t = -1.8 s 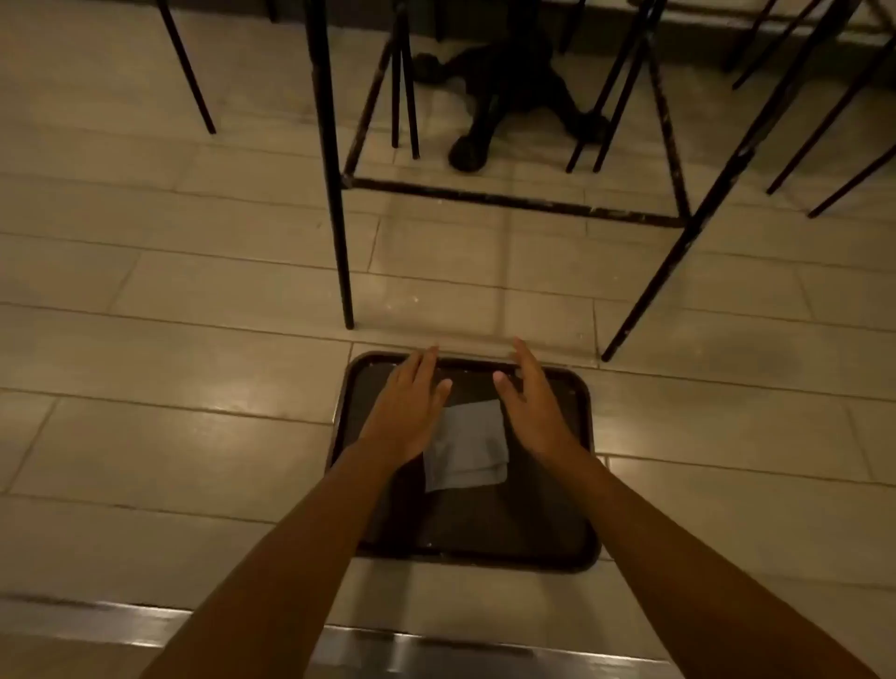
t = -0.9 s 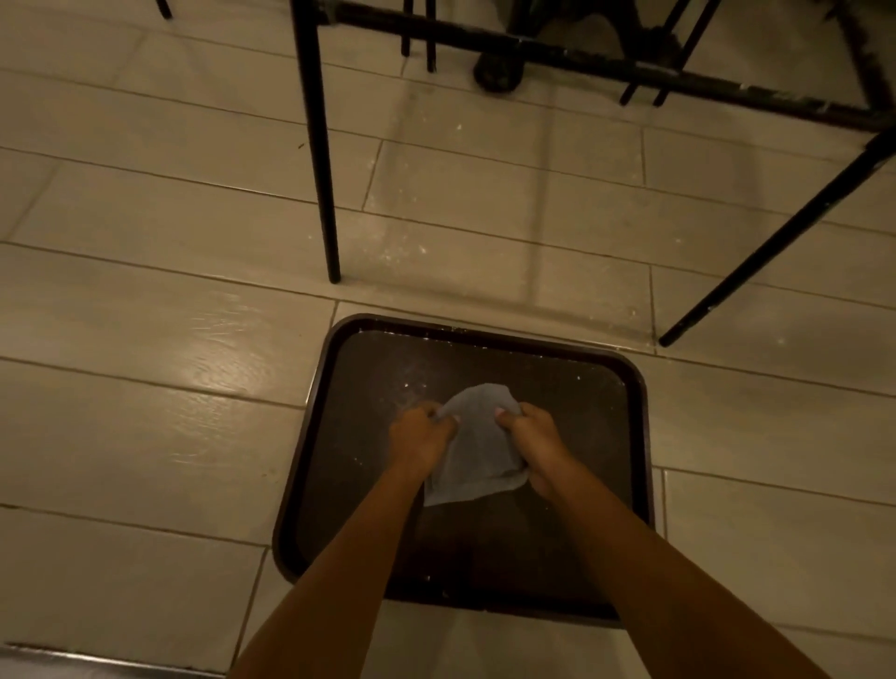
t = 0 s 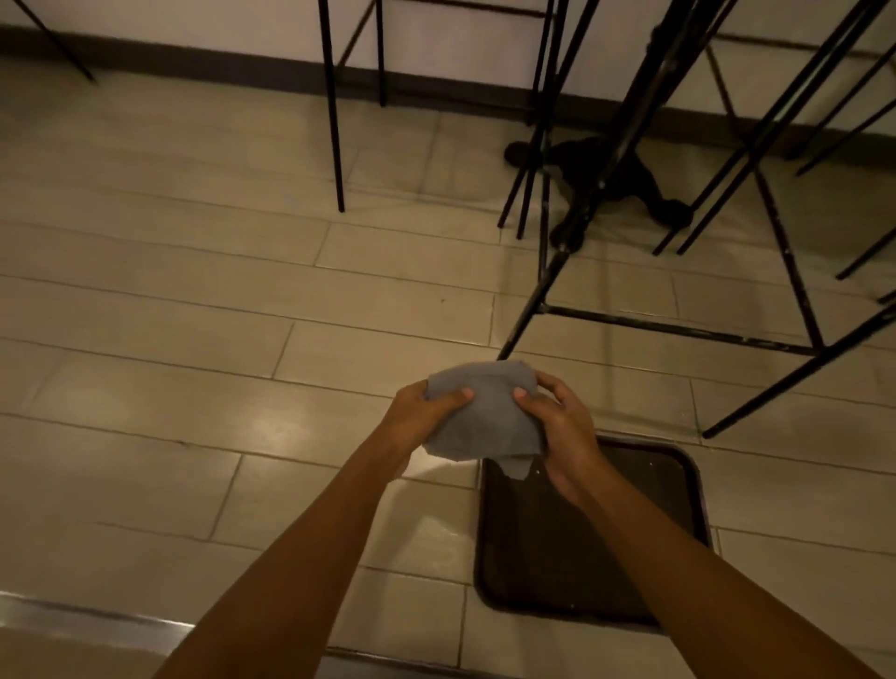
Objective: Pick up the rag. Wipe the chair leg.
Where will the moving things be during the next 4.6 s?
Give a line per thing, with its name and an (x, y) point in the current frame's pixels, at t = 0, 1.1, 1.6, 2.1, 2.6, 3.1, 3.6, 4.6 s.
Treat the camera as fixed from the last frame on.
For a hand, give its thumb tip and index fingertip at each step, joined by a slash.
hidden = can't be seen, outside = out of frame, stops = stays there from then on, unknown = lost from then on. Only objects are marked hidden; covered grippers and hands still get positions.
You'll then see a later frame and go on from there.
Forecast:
gray cloth rag: (484, 413) (450, 175) (486, 154) (509, 134) (531, 142) (541, 136) (542, 140) (543, 157)
left hand: (487, 388)/(460, 386) (457, 169)/(457, 175) (501, 141)/(500, 154) (522, 113)/(522, 126) (560, 126)/(556, 134) (557, 140)/(557, 139) (548, 149)/(558, 162) (550, 164)/(561, 179)
right hand: (516, 389)/(522, 371) (492, 178)/(507, 163) (534, 195)/(549, 181) (536, 237)/(552, 214) (546, 218)/(563, 201) (547, 225)/(556, 210) stops

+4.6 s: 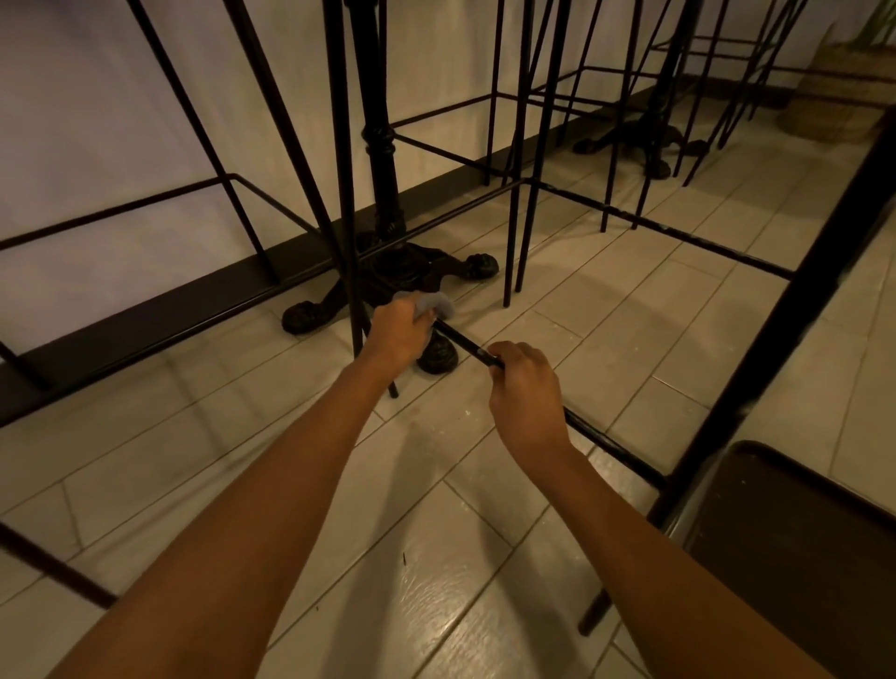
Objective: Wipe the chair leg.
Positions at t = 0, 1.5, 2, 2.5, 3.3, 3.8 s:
gray cloth rag: (428, 305) (470, 332) (490, 348) (514, 367) (495, 407) (482, 386)
left hand: (426, 307)/(452, 312) (466, 332)/(495, 337) (494, 350)/(519, 353) (530, 374)/(542, 367) (497, 356)/(514, 345) (471, 346)/(481, 338)
right hand: (505, 368)/(492, 351) (519, 380)/(516, 319) (527, 382)/(524, 379) (551, 378)/(547, 364) (498, 399)/(511, 356) (490, 420)/(492, 348)

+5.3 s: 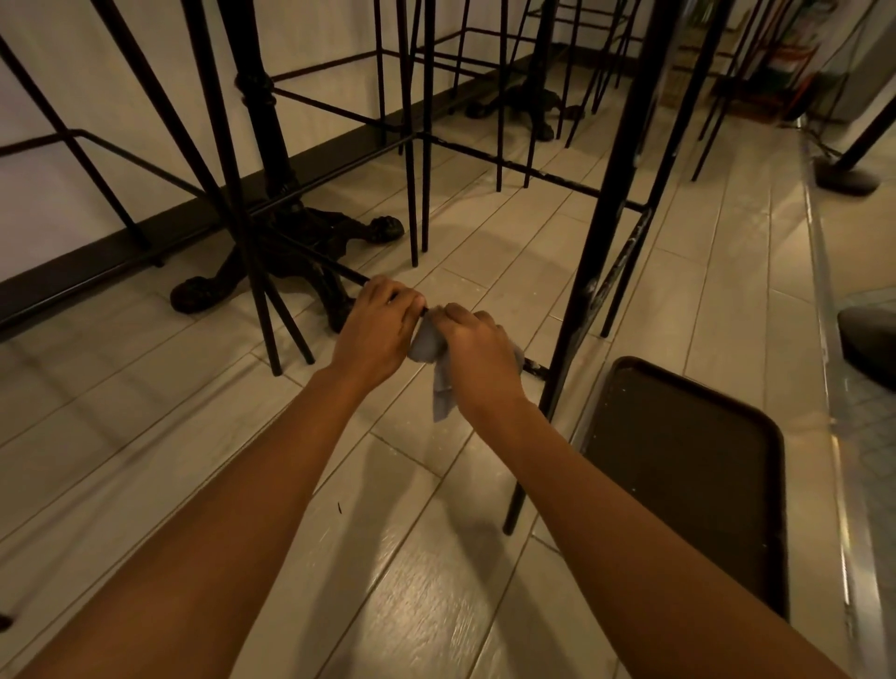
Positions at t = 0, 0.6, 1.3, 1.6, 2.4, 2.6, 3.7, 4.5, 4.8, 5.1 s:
gray cloth rag: (440, 357) (520, 360) (476, 387) (468, 389) (460, 378) (471, 380) (514, 352) (493, 400) (513, 400) (536, 385)
left hand: (411, 304)/(413, 308) (414, 300)/(414, 304) (417, 301)/(414, 306) (414, 301)/(410, 309) (416, 299)/(412, 302) (415, 300)/(411, 304) (457, 338)/(462, 338) (493, 323)/(484, 367) (500, 339)/(492, 355) (517, 292)/(510, 291)
right hand: (441, 380)/(432, 319) (473, 384)/(461, 329) (476, 399)/(482, 355) (473, 393)/(483, 351) (472, 380)/(481, 335) (468, 384)/(486, 343) (498, 368)/(493, 329) (515, 428)/(492, 346) (565, 398)/(550, 337) (603, 366)/(573, 332)

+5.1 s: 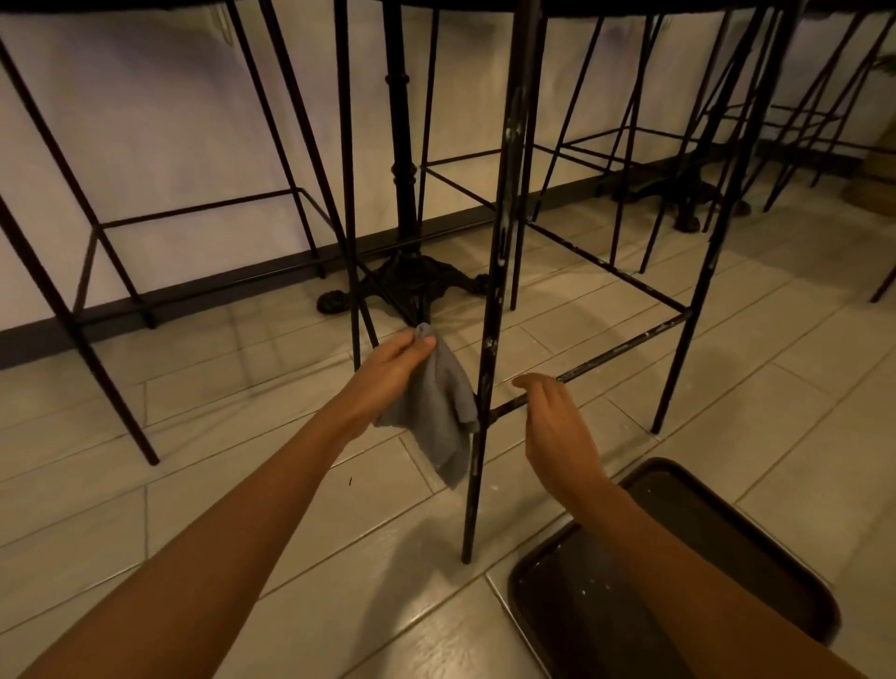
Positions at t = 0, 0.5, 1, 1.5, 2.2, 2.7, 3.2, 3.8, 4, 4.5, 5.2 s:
gray cloth rag: (438, 403) (462, 352) (512, 259) (505, 240) (516, 187) (526, 170) (525, 161) (508, 250) (505, 288) (500, 332) (490, 379)
left hand: (435, 334)/(444, 335) (461, 315)/(465, 287) (507, 199)/(495, 161) (501, 213)/(492, 168) (517, 167)/(497, 115) (539, 146)/(522, 102) (532, 155)/(525, 107) (511, 249)/(521, 208) (506, 286)/(502, 240) (507, 321)/(484, 287) (494, 373)/(493, 343)
right hand: (537, 424)/(514, 387) (526, 456)/(511, 406) (501, 424)/(501, 390) (495, 423)/(497, 401) stops

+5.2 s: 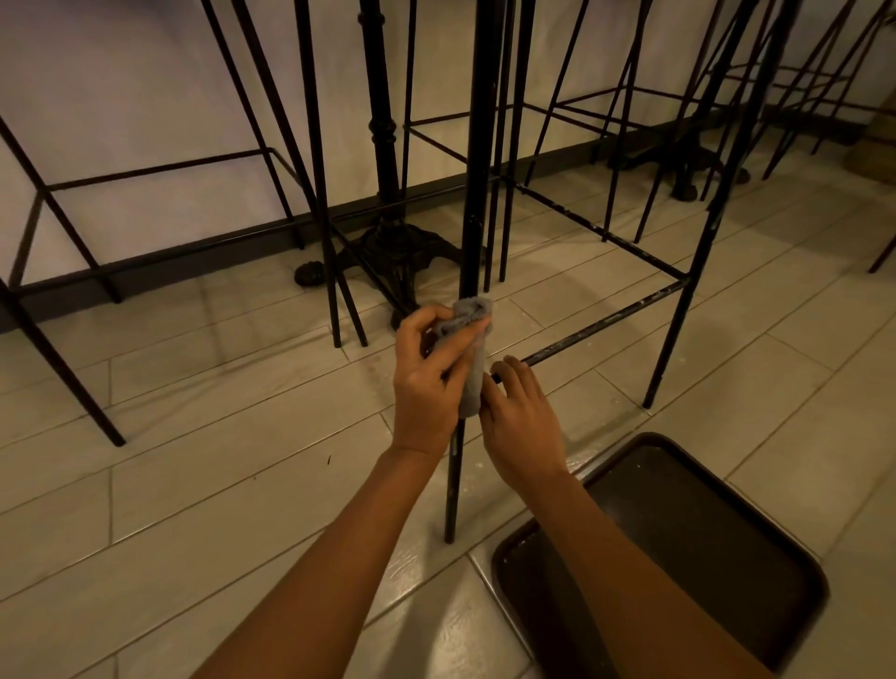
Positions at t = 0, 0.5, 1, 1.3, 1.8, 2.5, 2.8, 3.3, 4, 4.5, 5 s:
gray cloth rag: (468, 350) (465, 386) (464, 400) (468, 391) (468, 427) (482, 391) (477, 414) (468, 444) (457, 434) (458, 416) (461, 410)
left hand: (472, 343)/(471, 309) (467, 379)/(465, 346) (467, 395)/(466, 364) (466, 382)/(452, 342) (467, 411)/(445, 383) (467, 369)/(458, 352) (467, 403)/(465, 383) (456, 425)/(449, 401) (463, 426)/(452, 410) (443, 393)/(424, 372) (440, 372)/(435, 354)
right hand: (483, 398)/(483, 380) (483, 399)/(484, 384) (484, 401)/(483, 377) (482, 398)/(482, 379) (478, 399)/(480, 381) (464, 420)/(470, 372) (474, 435)/(484, 378) (476, 400)/(481, 379) (483, 395)/(480, 378) stops

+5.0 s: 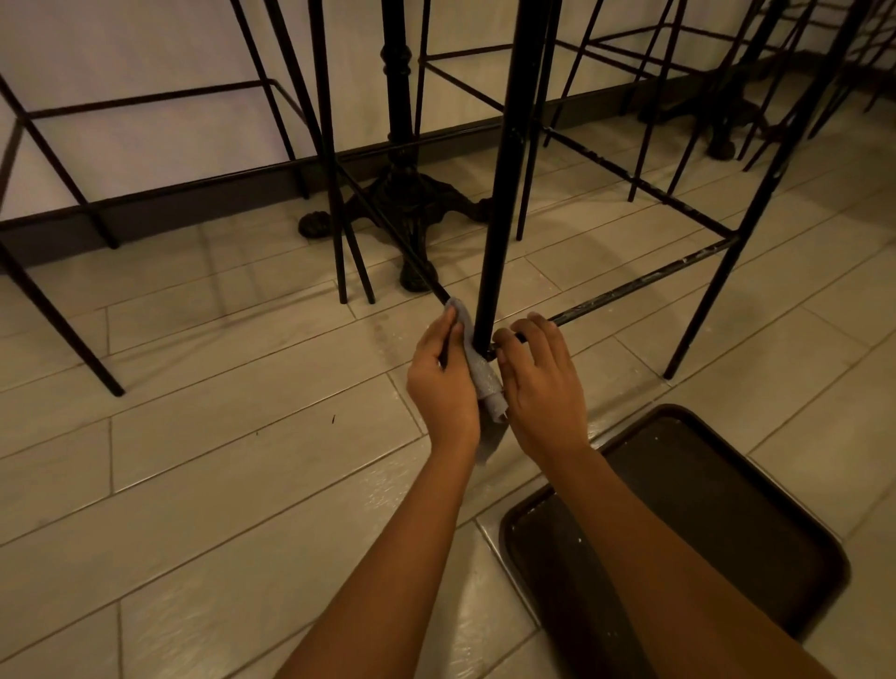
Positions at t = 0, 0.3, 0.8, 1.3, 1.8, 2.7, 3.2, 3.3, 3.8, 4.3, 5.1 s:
gray cloth rag: (479, 371) (491, 406) (480, 395) (478, 398) (475, 424) (474, 436) (462, 424) (463, 428) (469, 452) (463, 474) (467, 492)
left hand: (458, 328)/(452, 308) (455, 354)/(478, 355) (494, 401)/(455, 353) (477, 391)/(461, 365) (474, 415)/(456, 381) (474, 434)/(464, 414) (470, 423)/(457, 399) (473, 426)/(459, 400) (469, 448)/(458, 430) (458, 470)/(458, 463) (460, 488)/(457, 492)
right hand: (503, 355)/(504, 336) (491, 363)/(502, 338) (499, 357)/(501, 336) (504, 352)/(502, 336) (502, 348)/(501, 331) (505, 347)/(501, 323) (476, 395)/(486, 381) stops

